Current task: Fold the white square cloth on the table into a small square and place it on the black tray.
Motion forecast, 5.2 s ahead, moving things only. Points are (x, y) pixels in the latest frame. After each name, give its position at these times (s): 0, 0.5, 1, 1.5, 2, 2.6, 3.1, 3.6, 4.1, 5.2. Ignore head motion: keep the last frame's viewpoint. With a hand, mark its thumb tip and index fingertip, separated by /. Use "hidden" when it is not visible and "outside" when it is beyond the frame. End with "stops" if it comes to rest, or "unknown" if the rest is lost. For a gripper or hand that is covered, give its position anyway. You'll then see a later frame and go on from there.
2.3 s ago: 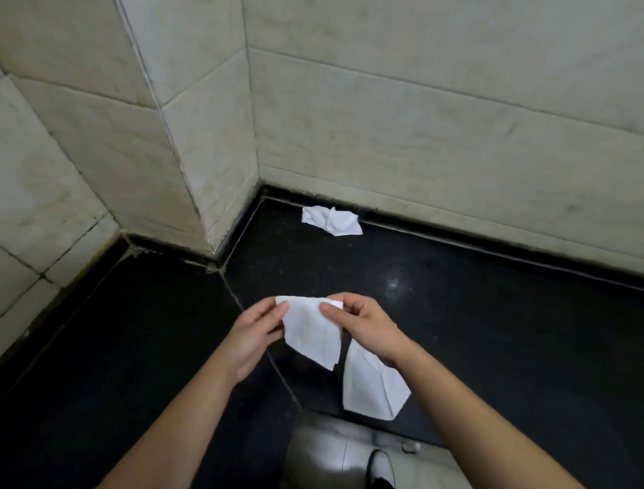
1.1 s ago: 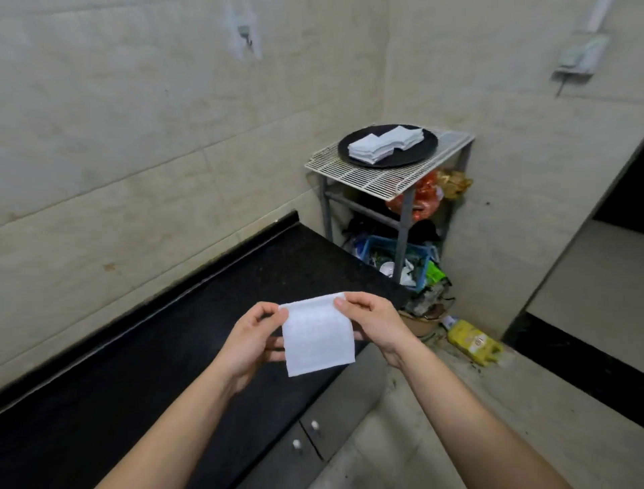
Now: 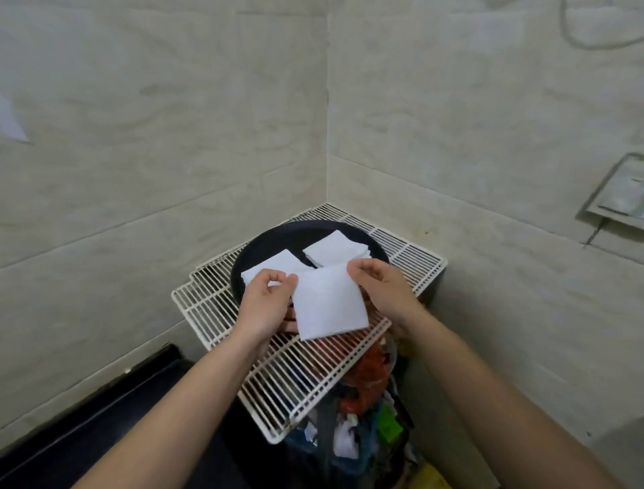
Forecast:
white square cloth: (329, 300) (344, 233) (340, 236) (347, 239) (355, 230) hidden hidden hidden hidden hidden
left hand: (294, 276)/(293, 283) (326, 241)/(298, 230) (324, 246)/(299, 228) (346, 252)/(322, 239) (224, 311)/(172, 293) unknown
right hand: (351, 267)/(347, 268) (352, 225)/(348, 215) (348, 230)/(342, 221) (355, 239)/(343, 233) (273, 251)/(263, 224) outside unknown

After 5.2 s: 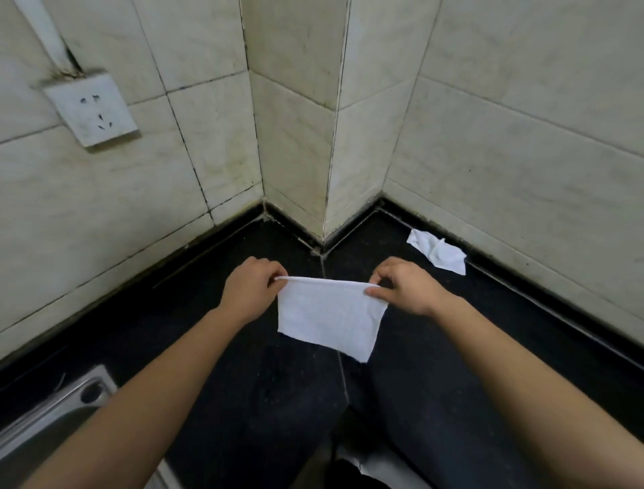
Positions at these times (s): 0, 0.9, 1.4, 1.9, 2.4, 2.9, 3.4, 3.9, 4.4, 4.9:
white square cloth: (330, 315) (325, 355) (328, 352) (322, 338) (321, 335) (321, 338) (321, 338) (321, 338) (329, 348) (333, 334)
left hand: (284, 278)/(286, 276) (271, 436)/(282, 422) (287, 372)/(289, 368) (274, 326)/(270, 324) (284, 329)/(276, 318) (299, 352)/(289, 327) (306, 351)/(297, 326) (311, 330)/(310, 308) (345, 319)/(364, 313) (342, 301)/(348, 302)
right hand: (366, 292)/(371, 292) (383, 387)/(376, 382) (379, 361)/(373, 354) (357, 311)/(355, 307) (357, 313)/(354, 300) (344, 338)/(339, 321) (326, 348)/(329, 319) (364, 339)/(378, 329) (369, 348)/(370, 348) (373, 316)/(374, 304)

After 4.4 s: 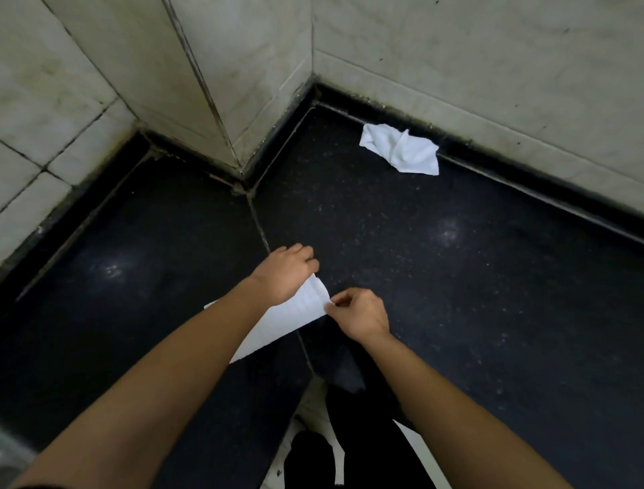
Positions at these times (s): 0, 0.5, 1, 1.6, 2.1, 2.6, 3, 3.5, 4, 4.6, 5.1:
white square cloth: (280, 317) (278, 305) (294, 211) (295, 331) (288, 303) (288, 296) (290, 297) (291, 296) (300, 295) stops
left hand: (294, 274)/(318, 259) (282, 257)/(291, 254) (267, 212)/(264, 207) (281, 395)/(280, 391) (262, 292)/(261, 289) (264, 280)/(263, 274) (271, 278)/(273, 271) (270, 278)/(268, 273) (275, 303)/(303, 267) (290, 289)/(296, 259) (285, 317)/(271, 277)
right hand: (329, 305)/(331, 303) (324, 270)/(326, 250) (326, 218)/(326, 205) (331, 379)/(324, 374) (309, 281)/(311, 278) (304, 268)/(305, 263) (302, 263)/(309, 284) (315, 282)/(318, 286) (322, 288)/(319, 300) (328, 291)/(330, 296) (306, 307)/(310, 267)

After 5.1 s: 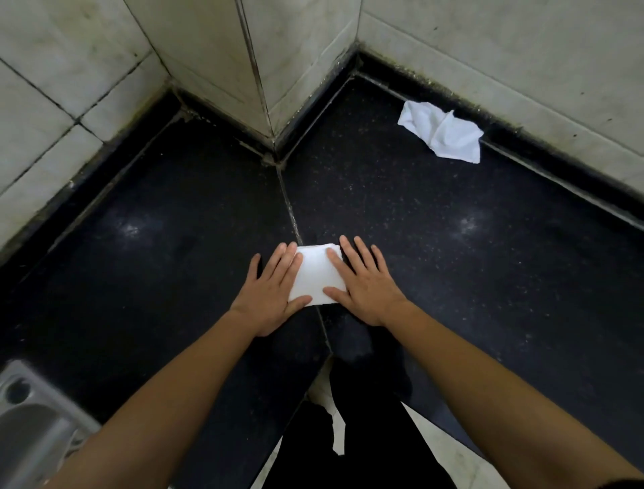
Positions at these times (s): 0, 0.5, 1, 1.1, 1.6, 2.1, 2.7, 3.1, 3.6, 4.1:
white square cloth: (317, 274) (317, 304) (322, 315) (338, 326) outside hidden hidden hidden hidden hidden
left hand: (307, 294)/(295, 253) (294, 295)/(287, 296) (307, 318)/(310, 283) (314, 299)/(329, 279) (520, 432)/(501, 362) unknown
right hand: (329, 286)/(335, 247) (345, 295)/(349, 290) (348, 276)/(341, 260) (369, 278)/(355, 267) (621, 402)/(561, 378) unknown

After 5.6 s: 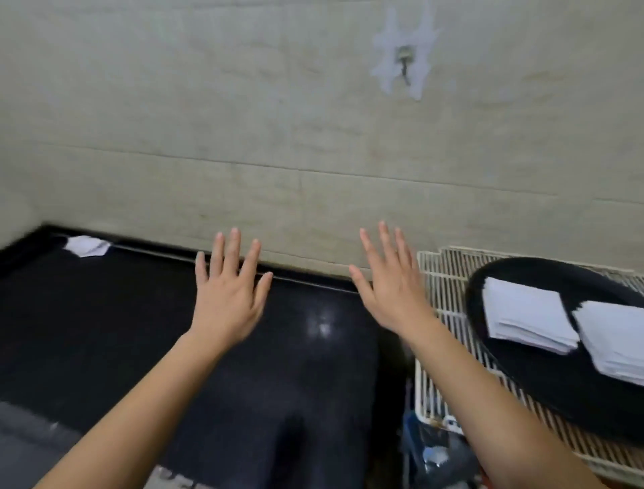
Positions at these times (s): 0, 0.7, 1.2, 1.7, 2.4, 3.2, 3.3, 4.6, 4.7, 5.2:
white square cloth: (88, 246) (88, 246) (88, 246) (88, 246) (75, 259) (48, 317) (41, 312) (21, 299) (14, 330) (14, 336)
left hand: (267, 278)/(253, 252) outside outside outside outside/(14, 279) (3, 318)/(12, 312) outside/(0, 303) outside outside outside
right hand: (354, 267)/(367, 230) outside outside/(5, 250) (14, 259)/(33, 244) (41, 266)/(48, 266) (37, 316)/(43, 314) (37, 307)/(44, 306) (16, 313)/(12, 309) (17, 348)/(15, 344) (20, 343)/(23, 339)

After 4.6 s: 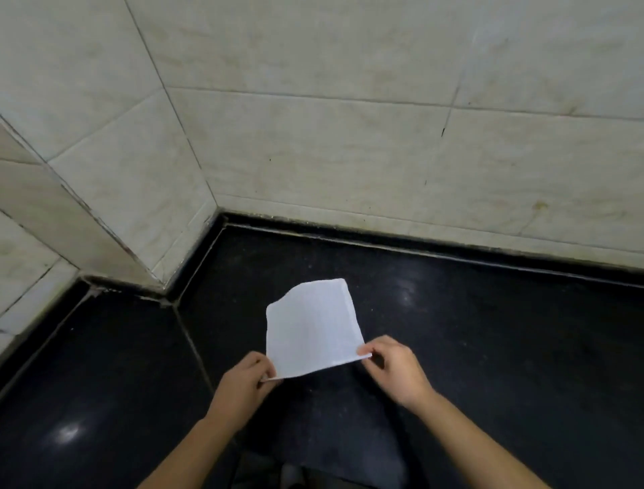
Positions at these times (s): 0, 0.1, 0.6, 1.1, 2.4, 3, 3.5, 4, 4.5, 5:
white square cloth: (313, 329) (311, 369) (312, 376) (309, 360) (319, 368) (340, 311) (333, 354) (329, 354) (328, 345) (329, 345)
left hand: (276, 384)/(268, 382) (278, 423)/(273, 427) (267, 421)/(268, 410) (260, 344)/(258, 344) (328, 333)/(348, 316) (334, 279)/(338, 271) (314, 405)/(319, 404) (316, 386)/(314, 378) (308, 331)/(307, 326) (309, 326)/(309, 319)
right hand: (366, 361)/(358, 355) (369, 405)/(360, 399) (367, 398)/(366, 391) (346, 327)/(346, 324) (354, 372)/(363, 366) (372, 295)/(371, 287) (361, 398)/(357, 390) (353, 377)/(356, 376) (347, 326)/(347, 329) (346, 319)/(344, 323)

